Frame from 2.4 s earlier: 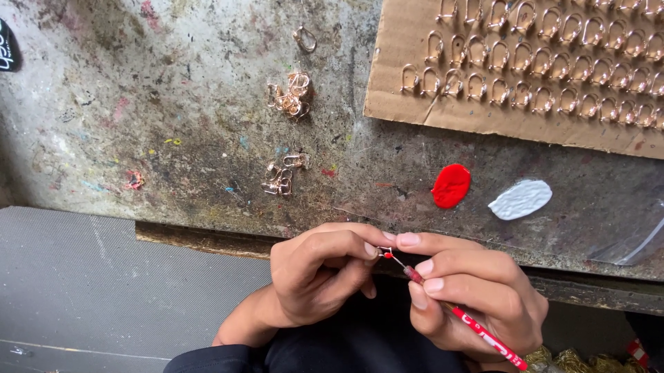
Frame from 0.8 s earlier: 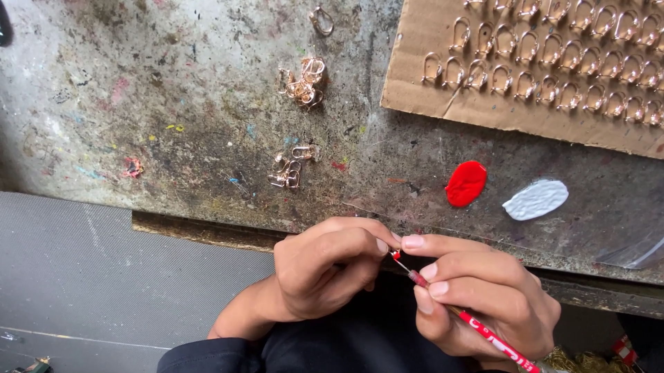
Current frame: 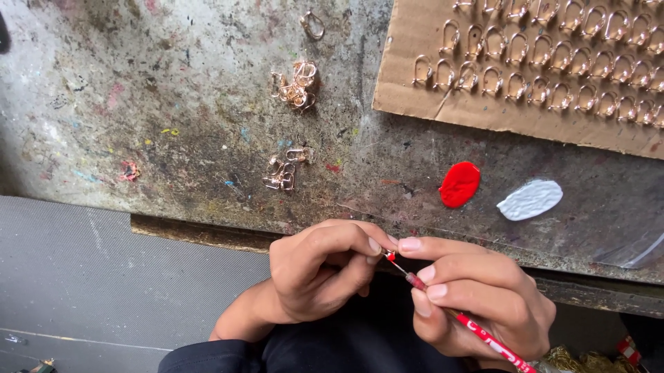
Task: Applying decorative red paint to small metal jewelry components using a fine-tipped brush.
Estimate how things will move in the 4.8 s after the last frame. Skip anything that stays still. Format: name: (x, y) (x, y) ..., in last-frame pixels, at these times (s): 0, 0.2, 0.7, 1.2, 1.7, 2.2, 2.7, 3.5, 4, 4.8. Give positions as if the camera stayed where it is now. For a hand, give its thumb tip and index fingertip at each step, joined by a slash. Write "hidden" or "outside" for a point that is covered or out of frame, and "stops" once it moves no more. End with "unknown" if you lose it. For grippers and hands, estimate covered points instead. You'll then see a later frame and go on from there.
red fine-tipped brush: (464, 319) (465, 320) (464, 320) (468, 319) (492, 365) (533, 369) (547, 363) (545, 353) (548, 356) (552, 343)
small rose-gold earring hook: (389, 254) (389, 254) (387, 253) (389, 255) (388, 282) (410, 345) (471, 205) outside outside outside
left hand: (372, 254)/(370, 250) (370, 251)/(368, 249) (369, 253)/(366, 249) (371, 255)/(368, 250) (368, 273)/(377, 274) (394, 339)/(400, 337) outside outside outside (277, 213)/(264, 190)
right hand: (417, 293)/(438, 290) (418, 292)/(439, 289) (416, 292)/(437, 289) (421, 290)/(443, 290) (454, 337)/(483, 334) (504, 340)/(521, 336) (517, 324)/(529, 331) (516, 314)/(526, 323) (516, 315)/(529, 323) (529, 308)/(556, 314)

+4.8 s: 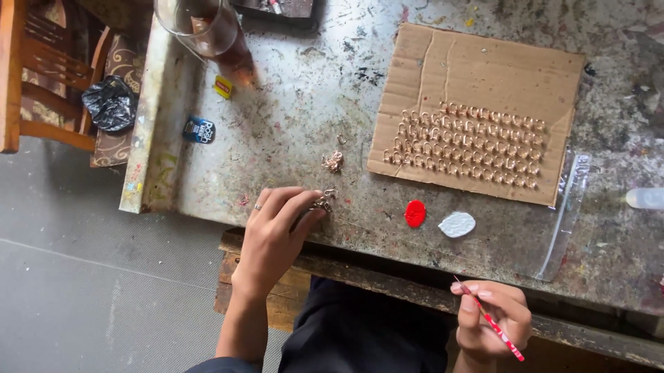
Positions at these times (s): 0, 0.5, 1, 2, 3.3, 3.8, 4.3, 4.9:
red fine-tipped brush: (489, 318) (476, 309) (473, 273) (443, 248) (452, 252) (434, 278) (427, 272) (425, 272)
small rose-gold earring hook: (317, 204) hidden hidden (391, 249) (388, 245) (386, 245) (383, 249) (383, 250)
left hand: (320, 209)/(317, 195) (318, 204)/(316, 206) (342, 228)/(336, 226) (384, 250)/(384, 249) (380, 247)/(378, 243) stops
right hand: (471, 294)/(487, 297) (453, 281)/(463, 289) (452, 251)/(461, 259) (428, 231)/(434, 239) (438, 237)/(450, 245) (402, 259)/(408, 266) (397, 253)/(403, 260) (395, 253)/(401, 259)

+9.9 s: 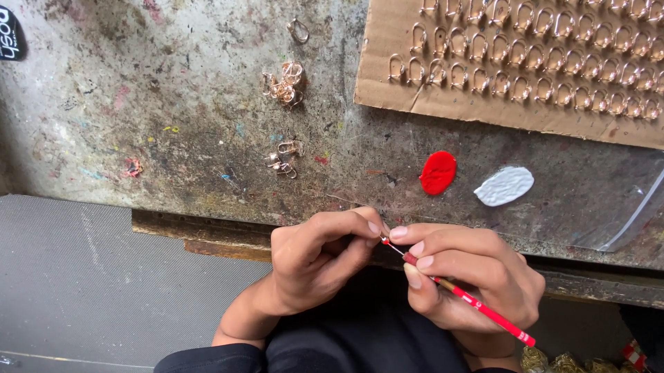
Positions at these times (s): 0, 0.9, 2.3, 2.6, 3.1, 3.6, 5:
red fine-tipped brush: (462, 294) (461, 293) (459, 291) (467, 294) (508, 256) (502, 246) (461, 294)
left hand: (373, 237)/(370, 228) (366, 238)/(367, 228) (364, 237)/(368, 235) (365, 240)/(372, 236) (380, 246)/(375, 245) (386, 246)/(377, 241) (374, 244)/(373, 235)
right hand: (411, 260)/(424, 265) (409, 259)/(425, 265) (408, 258)/(425, 259) (417, 262)/(439, 262) (481, 219)/(489, 230) (471, 205)/(483, 220) (415, 264)/(433, 265)

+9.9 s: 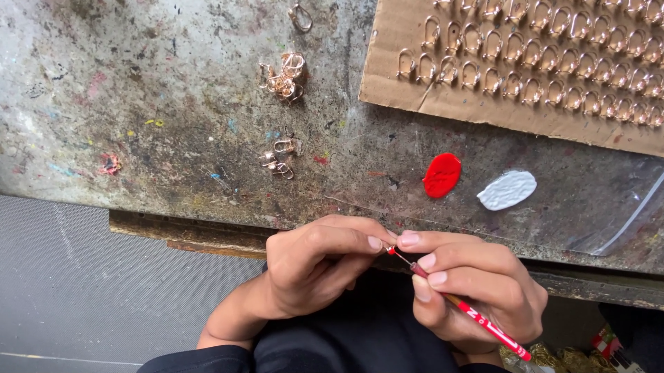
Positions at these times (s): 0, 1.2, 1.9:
red fine-tipped brush: (463, 306) (501, 349) (512, 349)
small rose-gold earring hook: (389, 249) (397, 287) (462, 367)
left hand: (373, 255)/(374, 244) (376, 285)/(385, 281) (440, 365)/(446, 347)
right hand: (416, 278)/(437, 277) (466, 318)/(488, 321) (479, 319)/(491, 320)

